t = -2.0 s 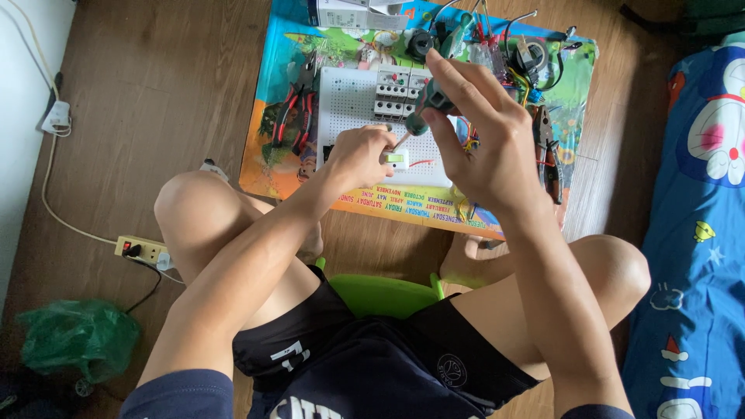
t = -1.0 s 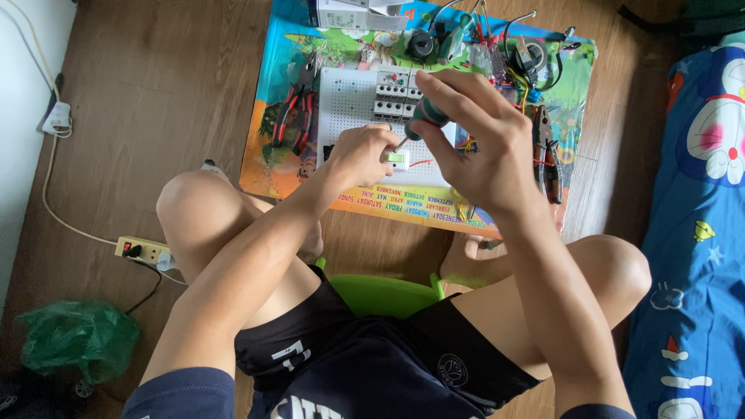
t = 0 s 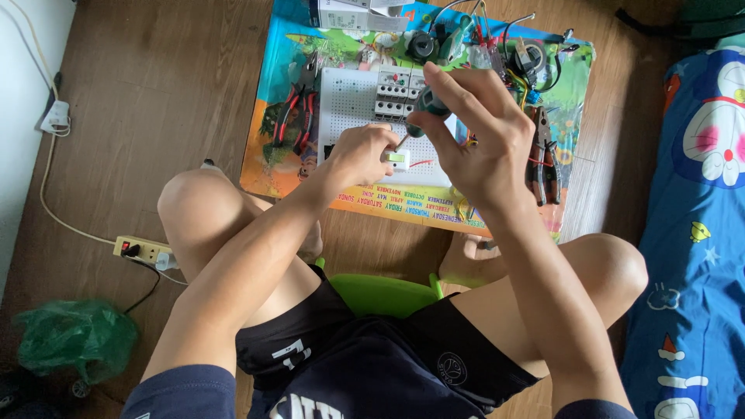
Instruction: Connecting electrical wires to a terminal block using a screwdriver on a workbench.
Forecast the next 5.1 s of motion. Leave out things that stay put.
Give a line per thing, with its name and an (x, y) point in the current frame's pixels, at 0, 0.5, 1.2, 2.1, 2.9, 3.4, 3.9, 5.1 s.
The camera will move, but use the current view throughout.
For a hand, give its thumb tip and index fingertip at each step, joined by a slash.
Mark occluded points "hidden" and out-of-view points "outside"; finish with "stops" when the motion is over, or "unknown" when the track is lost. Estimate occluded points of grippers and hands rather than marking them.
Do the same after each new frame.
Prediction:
green-handled screwdriver: (425, 111) (426, 118) (419, 111) (422, 110) (414, 112) (412, 123) (422, 108) (415, 112)
right hand: (410, 109)/(428, 70) (447, 111)/(434, 65) (414, 109)/(424, 65) (396, 117)/(424, 72) (388, 114)/(416, 73) (414, 127)/(406, 82) (401, 106)/(429, 66) (413, 116)/(409, 71)

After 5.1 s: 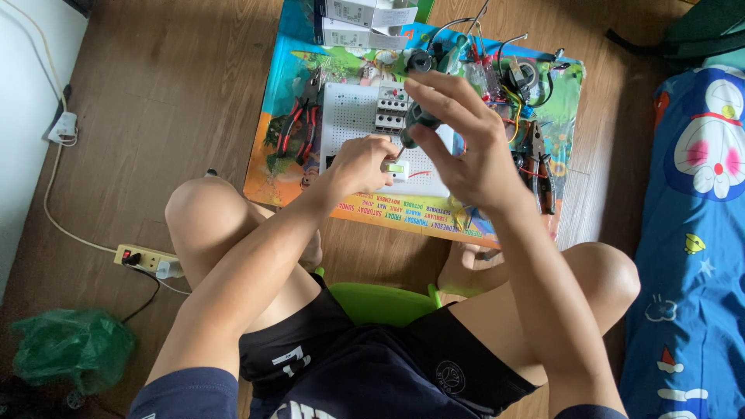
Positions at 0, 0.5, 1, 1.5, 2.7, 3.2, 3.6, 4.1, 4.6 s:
right hand: (412, 126)/(408, 86) (407, 123)/(423, 85) (422, 128)/(416, 77) (397, 125)/(423, 80) (381, 129)/(412, 98) (431, 120)/(416, 83) (412, 109)/(427, 83) (436, 116)/(425, 78) (407, 117)/(429, 78)

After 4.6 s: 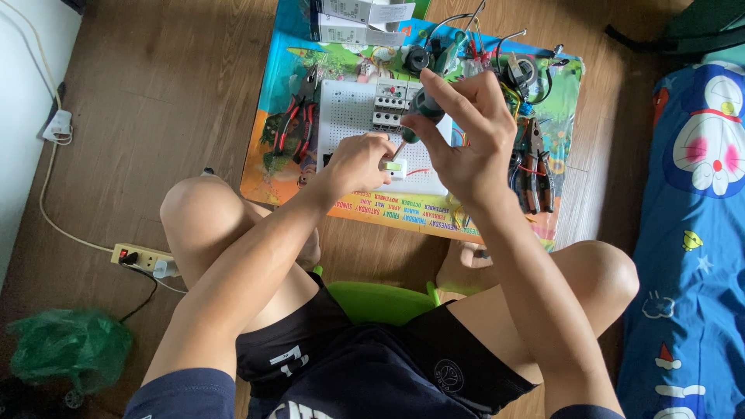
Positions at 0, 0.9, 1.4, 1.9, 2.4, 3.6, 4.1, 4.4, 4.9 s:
green-handled screwdriver: (419, 113) (419, 113) (411, 123) (420, 116) (420, 121) (416, 118) (412, 120) (414, 120) (410, 126)
right hand: (404, 115)/(426, 76) (407, 114)/(430, 80) (428, 119)/(416, 85) (403, 116)/(430, 83) (436, 113)/(433, 86) (407, 117)/(420, 86) (420, 117)/(418, 83) (402, 121)/(419, 87) (406, 128)/(413, 97)

